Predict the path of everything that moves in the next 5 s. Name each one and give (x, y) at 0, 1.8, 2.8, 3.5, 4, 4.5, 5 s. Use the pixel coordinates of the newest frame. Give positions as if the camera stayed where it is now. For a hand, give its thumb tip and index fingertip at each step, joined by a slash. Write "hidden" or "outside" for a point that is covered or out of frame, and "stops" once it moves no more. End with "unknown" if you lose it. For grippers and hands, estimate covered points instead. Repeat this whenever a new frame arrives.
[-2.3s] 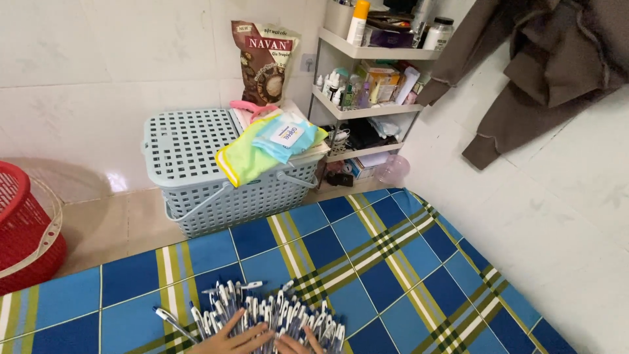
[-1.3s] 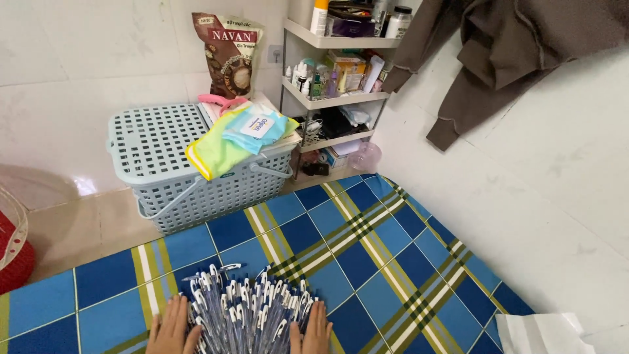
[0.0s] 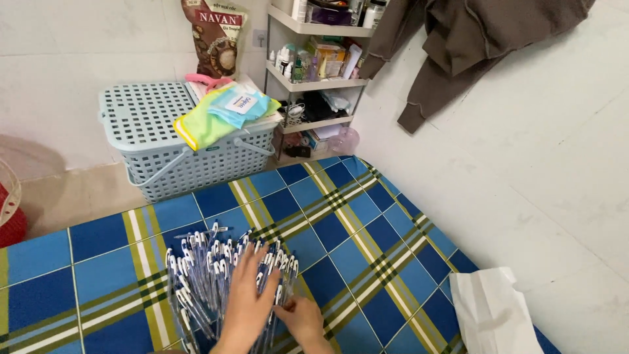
pile of clear blue-and-white pens: (224, 290) (242, 286) stops
clear pen with white clip: hidden (328, 316) (312, 309) (312, 312) (322, 320) (334, 330) (334, 331)
left hand: (278, 267)/(268, 243) (316, 314)/(319, 312) (307, 294)/(314, 293) (312, 316)/(319, 303) (323, 325)/(326, 310) (334, 334)/(338, 324) (335, 336)/(338, 323)
right hand: (272, 305)/(284, 316) (328, 308)/(314, 316) (351, 304)/(347, 315) (361, 296)/(351, 306) (360, 297)/(349, 297) (358, 299)/(353, 300) (355, 299)/(353, 301)

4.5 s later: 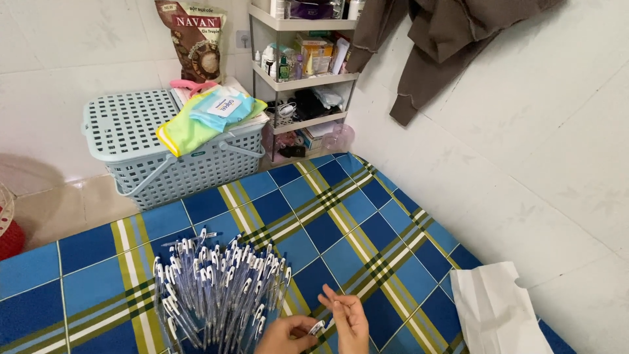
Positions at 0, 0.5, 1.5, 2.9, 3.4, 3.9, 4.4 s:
clear pen with white clip: (310, 333) (311, 334) (304, 331) (367, 310) stops
clear pen with white clip: hidden hidden hidden (303, 333) (298, 322) (283, 305) (285, 305)
left hand: (315, 336)/(320, 325) (317, 338)/(320, 324) (311, 334)/(308, 317) (310, 332)/(307, 332) (296, 319)/(297, 322) (282, 307)/(291, 298) (283, 308)/(294, 300)
right hand: (337, 299)/(333, 301) (335, 299)/(334, 301) (317, 318)/(316, 312) (357, 291)/(344, 290) (312, 308)/(303, 322) (344, 298)/(333, 299) (344, 299)/(332, 300)

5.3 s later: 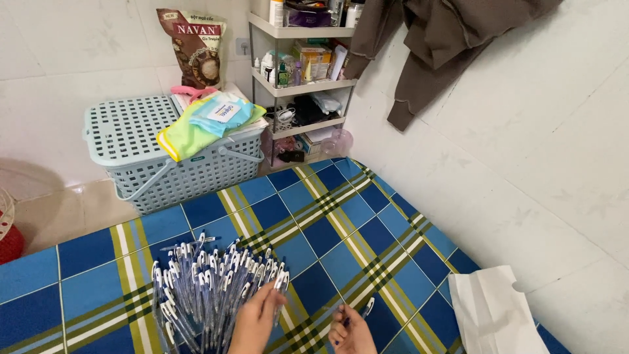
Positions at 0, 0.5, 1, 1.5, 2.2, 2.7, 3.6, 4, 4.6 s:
clear pen with white clip: (274, 297) (289, 317) (295, 324) (302, 329) (310, 332) (311, 343) (314, 335) (362, 329) (410, 351)
left hand: (274, 294)/(281, 280) (295, 320)/(300, 304) (302, 329)/(308, 313) (306, 331)/(310, 317) (315, 337)/(318, 324) (315, 346)/(320, 335) (318, 341)/(321, 329) (293, 321)/(284, 303) (289, 325)/(279, 309)
right hand: (347, 306)/(341, 309) (355, 296)/(344, 300) (361, 293)/(347, 297) (344, 303)/(332, 291) (338, 300)/(329, 294) (324, 308)/(343, 339) (325, 314)/(321, 319) (365, 304)/(372, 302) (343, 302)/(353, 294)

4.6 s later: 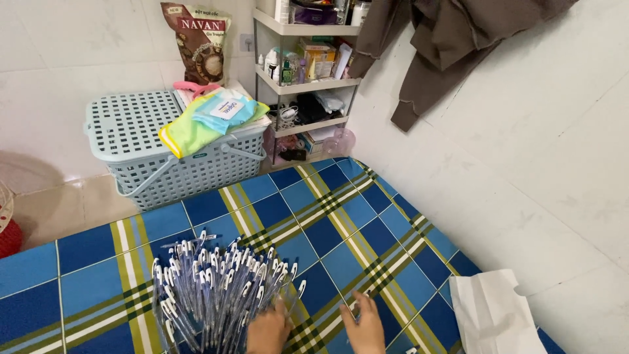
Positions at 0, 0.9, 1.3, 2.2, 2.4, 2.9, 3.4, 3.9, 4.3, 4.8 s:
clear pen with white clip: (292, 305) (314, 316) (308, 320) (279, 299) (280, 298) (282, 296) (293, 312) (297, 316) (305, 321) (309, 327)
left hand: (287, 322)/(278, 307) (312, 320)/(313, 321) (311, 323)/(309, 322) (278, 303)/(279, 296) (278, 303)/(280, 297) (281, 297)/(291, 299) (293, 322)/(294, 311) (297, 325)/(298, 318) (302, 327)/(303, 323) (306, 335)/(304, 331)
right hand: (342, 301)/(351, 292) (344, 293)/(337, 295) (378, 293)/(367, 288) (342, 299)/(332, 297) (349, 298)/(339, 298) (336, 304)/(334, 312) (361, 291)/(349, 294) (342, 299)/(326, 296) (343, 295)/(335, 294) (322, 310)/(337, 327)

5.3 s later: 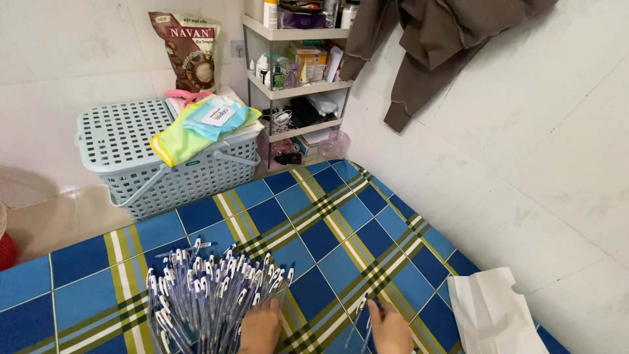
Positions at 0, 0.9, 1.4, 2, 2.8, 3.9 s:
clear pen with white clip: (281, 292) (320, 325) (319, 327) (297, 309) (279, 300) (302, 326)
left hand: (277, 320)/(276, 305) (314, 336)/(307, 338) (308, 334)/(311, 334) (286, 311)/(291, 306) (269, 307)/(278, 316) (290, 336)/(289, 332)
right hand: (369, 299)/(377, 311) (343, 295)/(328, 301) (374, 297)/(369, 287) (327, 308)/(317, 313) (339, 309)/(326, 307) (338, 307)/(326, 297)

